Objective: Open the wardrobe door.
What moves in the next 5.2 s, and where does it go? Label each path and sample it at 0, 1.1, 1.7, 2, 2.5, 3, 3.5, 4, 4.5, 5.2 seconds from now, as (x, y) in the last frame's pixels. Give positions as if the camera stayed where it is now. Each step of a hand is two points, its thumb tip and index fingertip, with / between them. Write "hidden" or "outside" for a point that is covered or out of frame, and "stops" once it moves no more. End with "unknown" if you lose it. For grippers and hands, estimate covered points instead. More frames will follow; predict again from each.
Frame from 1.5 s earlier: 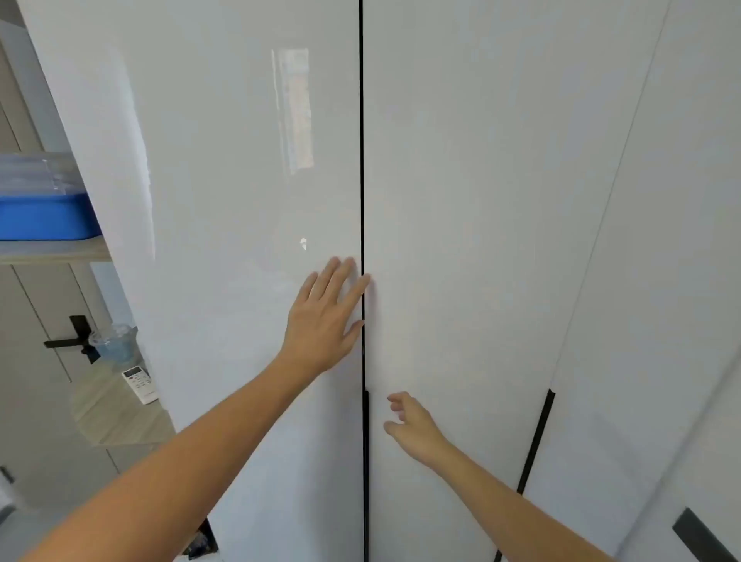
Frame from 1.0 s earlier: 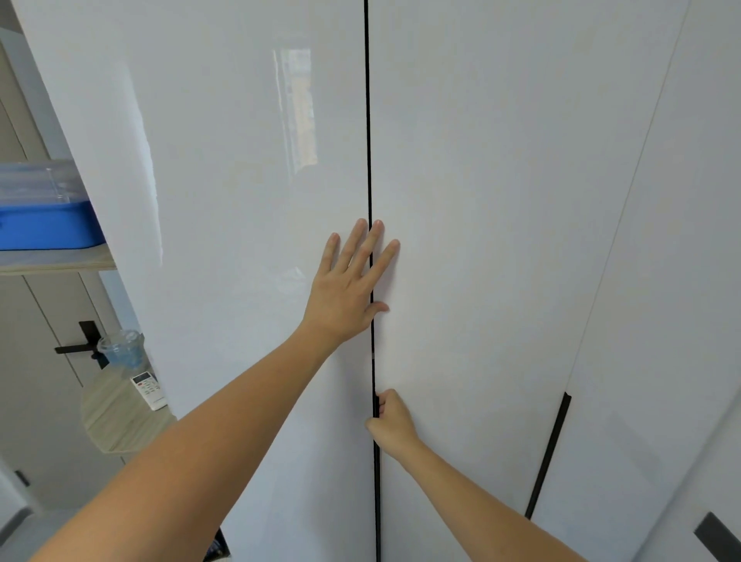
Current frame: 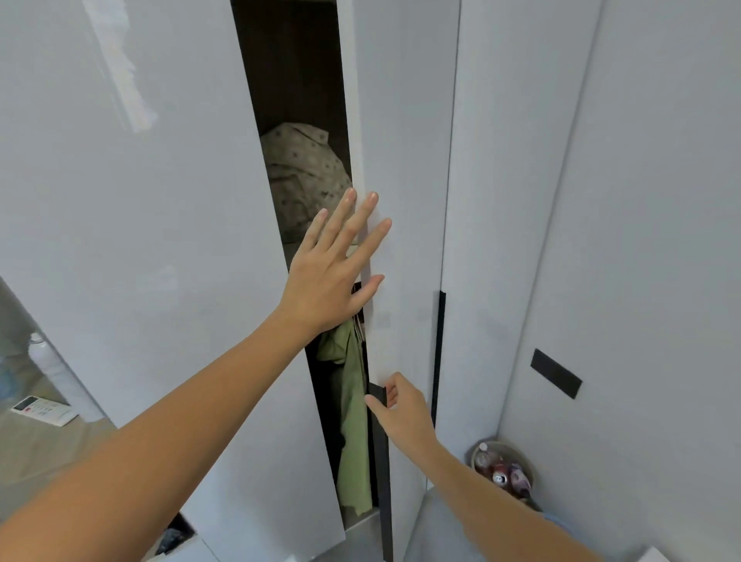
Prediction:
white wardrobe door with black handle: (405, 267) (507, 273) (506, 245) stops
plain glossy white wardrobe door: (156, 278) (156, 278) (156, 278) (156, 278) (144, 238) (154, 253) (137, 328) (74, 378) outside (124, 413)
left hand: (380, 268)/(380, 212) (586, 280)/(612, 215) (415, 256)/(407, 202) (288, 237)/(285, 195) (281, 214)/(281, 168) (288, 216)/(269, 196) (236, 218)/(203, 214) (34, 299)/(5, 294) outside (69, 501)/(66, 448)
right hand: (368, 398)/(386, 400) (549, 389)/(552, 376) (432, 379)/(439, 354) (317, 344)/(329, 317) (260, 279)/(273, 269) (274, 302)/(281, 297) (235, 372)/(241, 363) (108, 491)/(119, 412) outside (124, 547)/(147, 467)

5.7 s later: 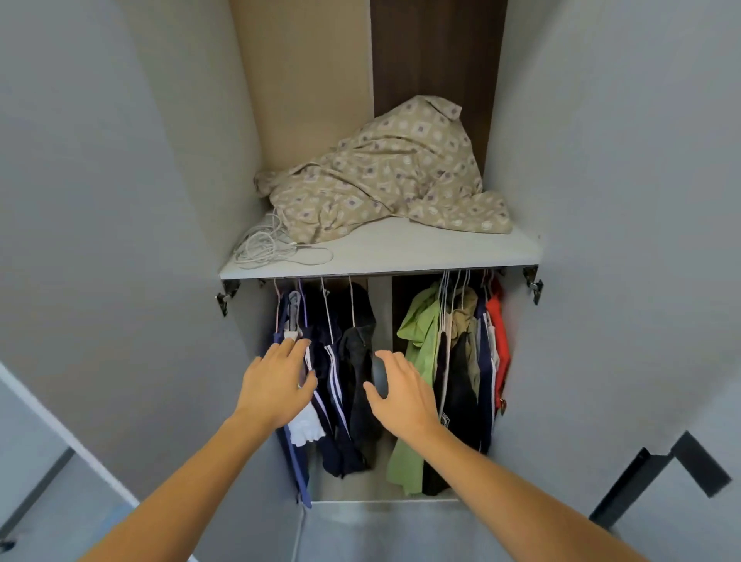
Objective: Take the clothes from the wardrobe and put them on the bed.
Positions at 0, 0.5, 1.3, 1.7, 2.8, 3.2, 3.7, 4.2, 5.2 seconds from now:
black jeans on pink hanger: (358, 371) (358, 371) (358, 371) (373, 362) (378, 370) (364, 367) (355, 385) (339, 469) outside
lime green jacket on hanger: (419, 359) (419, 359) (419, 359) (419, 359) (403, 368) (391, 367) (388, 387) (391, 451) outside
left hand: (311, 369)/(307, 343) (345, 345)/(336, 330) (365, 338)/(353, 333) (378, 339)/(355, 340) (366, 331)/(367, 337) (359, 326)/(367, 329) (351, 343)/(348, 355) (320, 418)/(319, 442) outside
right hand: (366, 380)/(377, 353) (390, 343)/(399, 325) (418, 352)/(427, 335) (424, 344)/(430, 329) (406, 313)/(405, 324) (395, 312)/(394, 322) (383, 330)/(391, 348) (365, 396)/(384, 407) outside

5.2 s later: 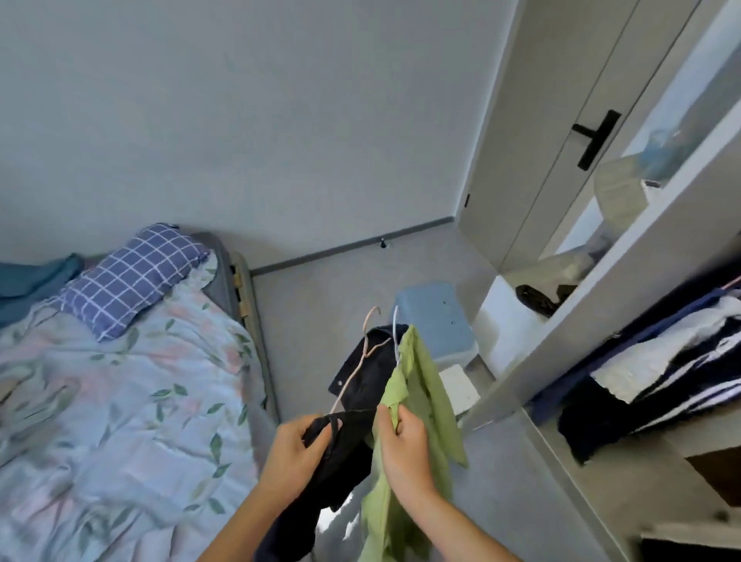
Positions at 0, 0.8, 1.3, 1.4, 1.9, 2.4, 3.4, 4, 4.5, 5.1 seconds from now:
black jeans on pink hanger: (342, 452) (238, 381) (142, 392) (128, 385) (119, 357) (122, 381) (97, 521) (97, 521) (97, 521) hidden
lime green jacket on hanger: (411, 446) (269, 333) (189, 335) (177, 333) (157, 325) (150, 345) (131, 418) (131, 399) (131, 399) hidden
left hand: (335, 422)/(328, 448) (200, 345)/(212, 355) (120, 370)/(124, 379) (105, 370)/(106, 378) (81, 337)/(85, 344) (99, 360)/(99, 360) (41, 527)/(22, 528) (23, 530)/(4, 545) outside outside
right hand: (382, 409)/(398, 435) (246, 295)/(268, 301) (152, 302)/(173, 306) (140, 298)/(160, 305) (97, 282)/(111, 295) (82, 341)/(81, 346) (8, 476)/(14, 475) (31, 446)/(17, 456) (60, 521)/(33, 557) outside

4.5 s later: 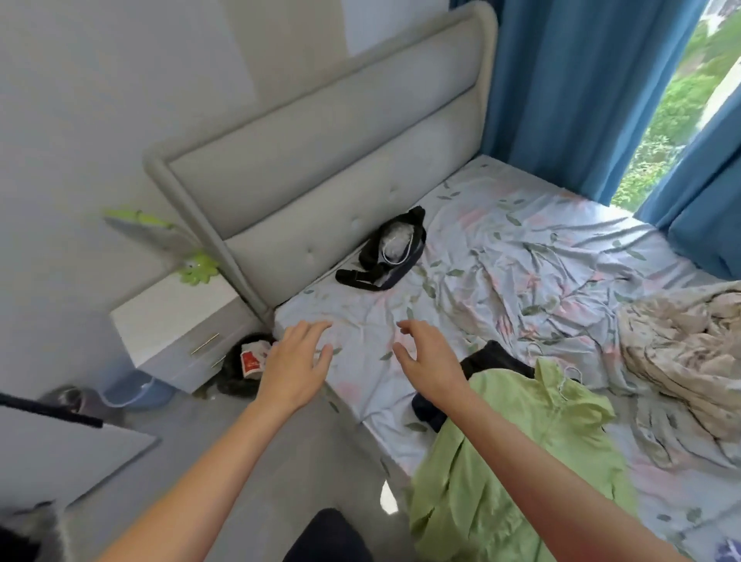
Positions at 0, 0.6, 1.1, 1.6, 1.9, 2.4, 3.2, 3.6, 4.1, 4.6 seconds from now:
left hand: (327, 343)/(329, 324) (27, 393)/(35, 381) outside outside outside outside outside outside outside outside
right hand: (397, 340)/(399, 323) (93, 359)/(101, 338) outside outside outside outside outside outside outside outside

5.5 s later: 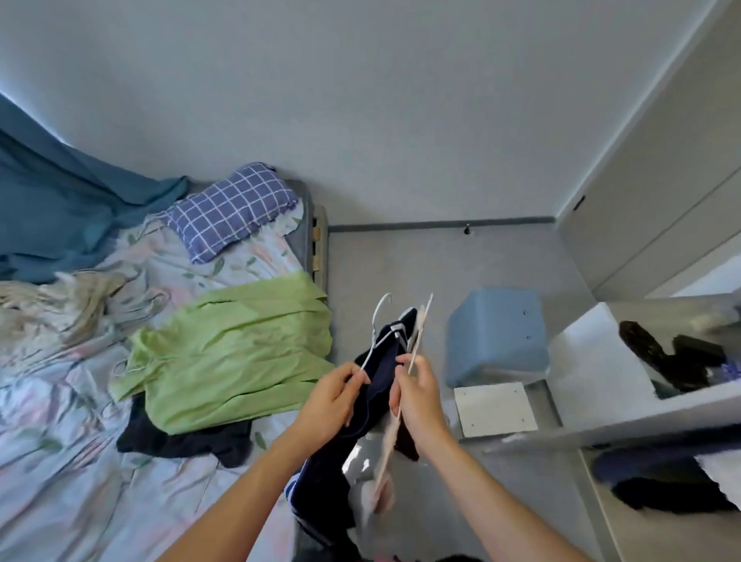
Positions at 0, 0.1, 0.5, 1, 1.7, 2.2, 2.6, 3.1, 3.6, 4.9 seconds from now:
navy white-striped garment on white hanger: (347, 435) (335, 412) (310, 351) (296, 343) (268, 382) (277, 406) (277, 415) (277, 415) (277, 415) hidden
beige top on white hanger: (391, 435) (369, 407) (336, 312) (312, 269) (244, 302) (242, 318) (239, 327) (243, 327) (243, 327) hidden
left hand: (360, 372)/(362, 388) (344, 349)/(347, 363) (313, 262)/(319, 269) (272, 239)/(280, 236) (180, 292)/(181, 283) (177, 326)/(165, 324) (192, 356)/(182, 351) (180, 366)/(166, 365) (174, 417)/(144, 435) outside
right hand: (402, 373)/(395, 365) (380, 346)/(374, 344) (342, 250)/(332, 253) (278, 217)/(279, 220) (187, 266)/(182, 267) (171, 306)/(170, 308) (148, 326)/(152, 329) (142, 310)/(137, 309) (152, 369)/(122, 385) outside

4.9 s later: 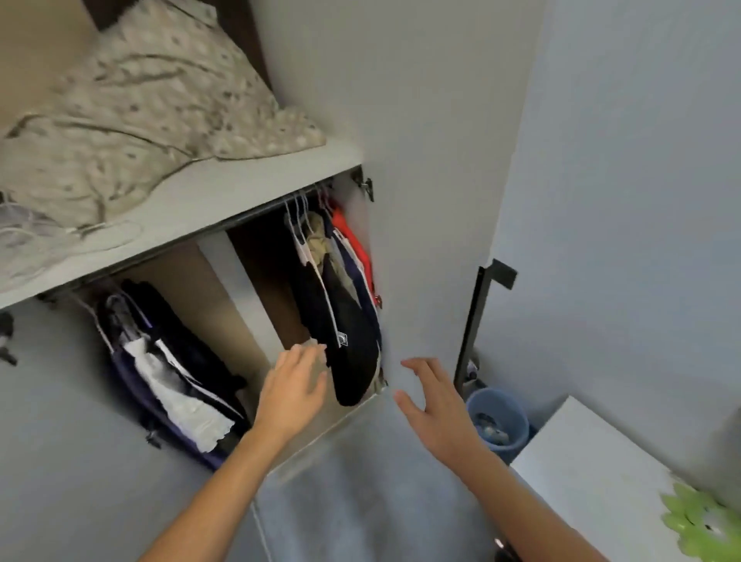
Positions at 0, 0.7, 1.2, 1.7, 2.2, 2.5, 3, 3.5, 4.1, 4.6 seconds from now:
navy white-striped garment on purple hanger: (191, 365) (191, 365) (204, 374) (209, 391) (249, 374) (267, 378) (269, 372) (263, 383) (269, 437) outside
black garment on white hanger: (310, 307) (310, 307) (310, 307) (310, 305) (296, 335) (286, 350) (291, 340) (286, 341) (299, 384) (328, 482)
left hand: (321, 375)/(323, 349) (208, 329)/(198, 317) (190, 348)/(169, 335) (177, 356)/(166, 351) (224, 326)/(217, 323) (231, 324)/(224, 316) (225, 309)/(223, 296) (208, 297)/(216, 320) (230, 359)/(234, 357) (235, 508)/(252, 538)
right hand: (396, 388)/(400, 365) (281, 304)/(284, 292) (295, 276)/(304, 260) (312, 275)/(315, 266) (263, 294)/(260, 292) (259, 295)/(257, 296) (243, 280)/(242, 288) (230, 273)/(242, 285) (249, 322)/(253, 327) (243, 457)/(268, 451)

